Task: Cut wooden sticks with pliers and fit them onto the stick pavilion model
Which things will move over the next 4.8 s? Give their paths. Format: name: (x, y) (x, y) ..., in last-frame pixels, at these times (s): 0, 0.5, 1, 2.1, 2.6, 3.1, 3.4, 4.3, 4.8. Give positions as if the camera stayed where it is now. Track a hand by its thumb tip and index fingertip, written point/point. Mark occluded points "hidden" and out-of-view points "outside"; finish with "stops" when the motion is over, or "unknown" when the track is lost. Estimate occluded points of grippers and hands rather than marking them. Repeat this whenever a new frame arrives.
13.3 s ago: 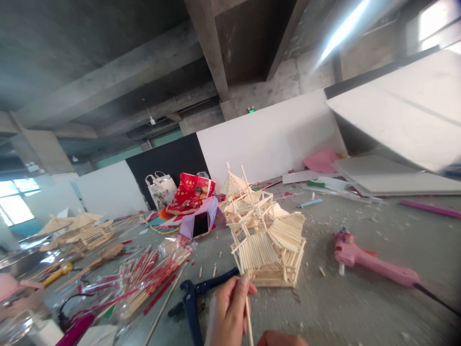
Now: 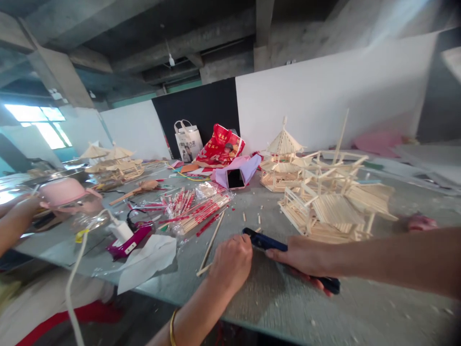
right hand: (269, 249)/(296, 271) (267, 249)/(292, 268) (266, 243)/(284, 269) (270, 243)/(287, 273) (272, 245)/(288, 273) (270, 244)/(291, 271) (269, 243)/(288, 269) (272, 245)/(287, 268) (270, 248)/(290, 271)

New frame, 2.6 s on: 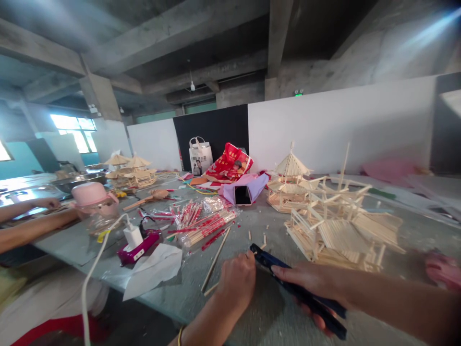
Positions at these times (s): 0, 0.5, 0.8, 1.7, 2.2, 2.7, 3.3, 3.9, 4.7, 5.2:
dark blue cutting pliers: (292, 280) (290, 279) (290, 278) (288, 278) (289, 274) (288, 276) (286, 274) (290, 274) (295, 275) (299, 303)
thin wooden stick: (215, 286) (211, 285) (209, 284) (213, 286) hidden hidden hidden hidden (213, 279) (216, 243)
left hand: (246, 264)/(251, 262) (244, 258)/(246, 262) (244, 260)/(247, 261) (245, 264)/(250, 264) (243, 263)/(247, 262) (249, 255)/(246, 263) (252, 261)/(247, 261) (253, 264)/(249, 261) (248, 261)/(253, 261) (250, 236)/(245, 234)

